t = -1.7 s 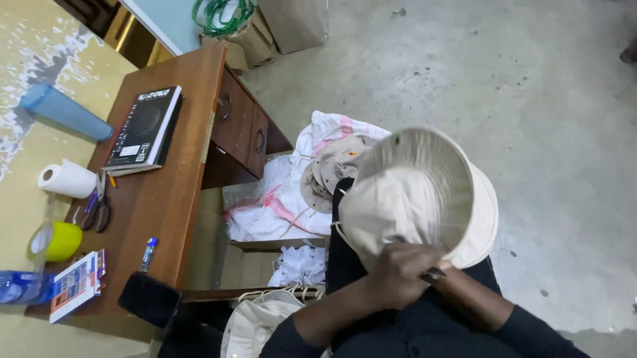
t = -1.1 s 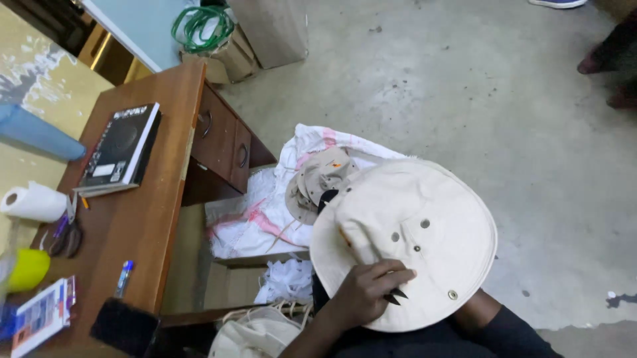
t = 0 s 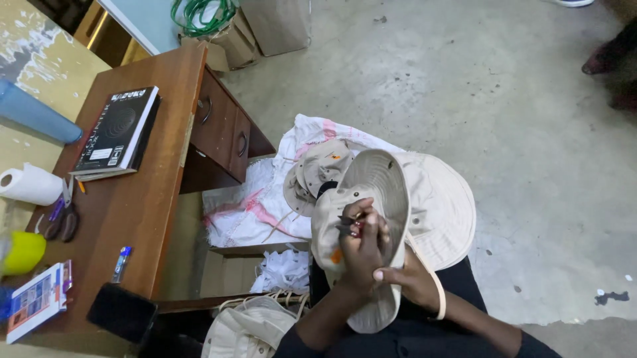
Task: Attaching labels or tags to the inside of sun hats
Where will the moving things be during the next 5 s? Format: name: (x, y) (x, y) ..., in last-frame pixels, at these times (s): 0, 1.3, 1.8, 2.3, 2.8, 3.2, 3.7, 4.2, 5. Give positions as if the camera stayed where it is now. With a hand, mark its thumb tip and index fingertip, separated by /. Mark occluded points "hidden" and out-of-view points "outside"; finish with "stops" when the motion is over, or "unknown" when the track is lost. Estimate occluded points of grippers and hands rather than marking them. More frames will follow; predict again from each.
beige sun hat with orange and black logo: (364, 234) (386, 238) (386, 239) (388, 237) (389, 235) stops
small black thread snips: (348, 226) (358, 259) (362, 262) (368, 269) (373, 267) stops
left hand: (371, 217)/(371, 204) (353, 266)/(353, 247) (359, 269)/(357, 251) (363, 276)/(363, 256) (371, 275)/(369, 254) stops
right hand: (375, 270)/(374, 221) (412, 264)/(388, 239) (413, 264)/(391, 236) (413, 256)/(384, 240) (413, 255)/(382, 252) (410, 247)/(391, 230) (408, 265)/(408, 240) (411, 244)/(394, 230) (413, 242)/(393, 229)

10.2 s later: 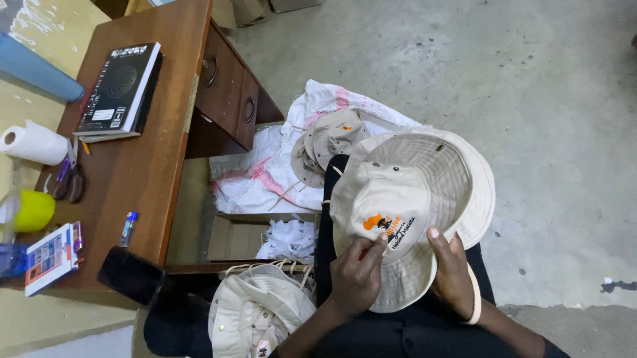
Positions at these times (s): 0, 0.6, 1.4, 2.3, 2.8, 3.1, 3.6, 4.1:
right hand: (434, 228)/(419, 217) (433, 230)/(421, 212) (426, 239)/(406, 210) (412, 235)/(401, 218) (408, 233)/(403, 218) stops

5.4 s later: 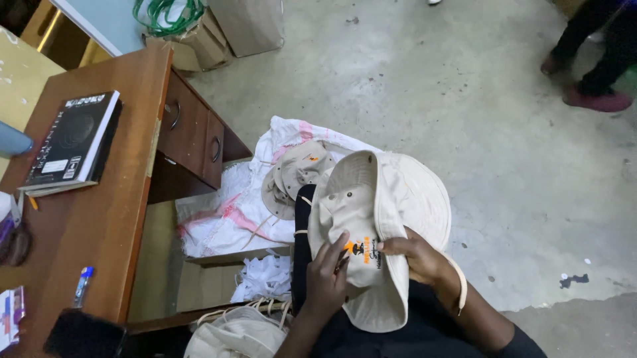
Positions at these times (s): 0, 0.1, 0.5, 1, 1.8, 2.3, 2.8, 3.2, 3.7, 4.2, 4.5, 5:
beige sun hat with orange and black logo: (364, 237) (363, 237) (352, 236) stops
small black thread snips: (341, 263) (339, 260) (328, 303) (321, 288) (347, 254) (342, 257) (345, 258) stops
left hand: (344, 257)/(347, 232) (344, 257)/(346, 234) (346, 299)/(365, 284) (329, 274)/(333, 251) (348, 265)/(339, 238) (343, 266)/(332, 246) (345, 269)/(337, 248) stops
right hand: (377, 249)/(363, 236) (375, 252)/(361, 233) (371, 246)/(362, 234) (368, 246)/(359, 227) (366, 245)/(354, 234) (367, 245)/(356, 233) (370, 245)/(361, 233) (367, 248)/(358, 234) (367, 250)/(358, 234) (364, 255)/(356, 238) stops

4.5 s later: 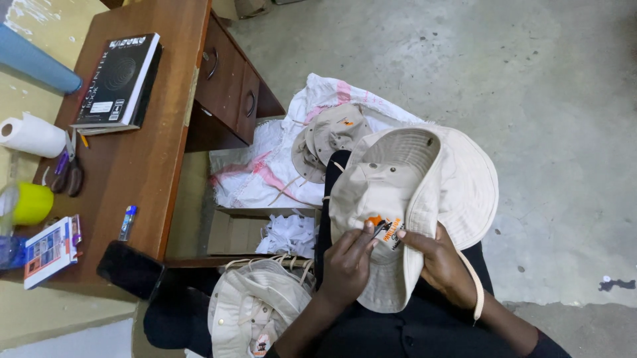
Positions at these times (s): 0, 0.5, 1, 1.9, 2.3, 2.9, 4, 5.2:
small black thread snips: (377, 232) (378, 234) (379, 237) (374, 233) (376, 233) (376, 245) stops
left hand: (373, 240)/(371, 222) (374, 244)/(370, 222) (375, 245)/(372, 224) (366, 240)/(369, 223) (368, 242)/(371, 226) (368, 253)/(371, 232) (371, 252)/(376, 234) (366, 252)/(377, 232)
right hand: (398, 235)/(388, 215) (398, 235)/(389, 215) (398, 233)/(389, 217) (393, 234)/(381, 215) (395, 234)/(381, 219) (403, 223)/(389, 206) (394, 231)/(387, 216) (394, 224)/(388, 223)

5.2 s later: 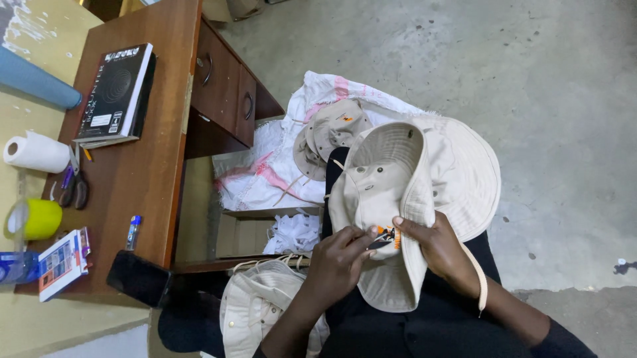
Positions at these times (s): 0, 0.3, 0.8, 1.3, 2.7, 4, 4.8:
left hand: (368, 252)/(377, 230) (362, 252)/(378, 235) (370, 250)/(375, 242) (374, 252)/(377, 244) (370, 254)/(382, 238) (375, 246)/(381, 227) (375, 246)/(382, 232)

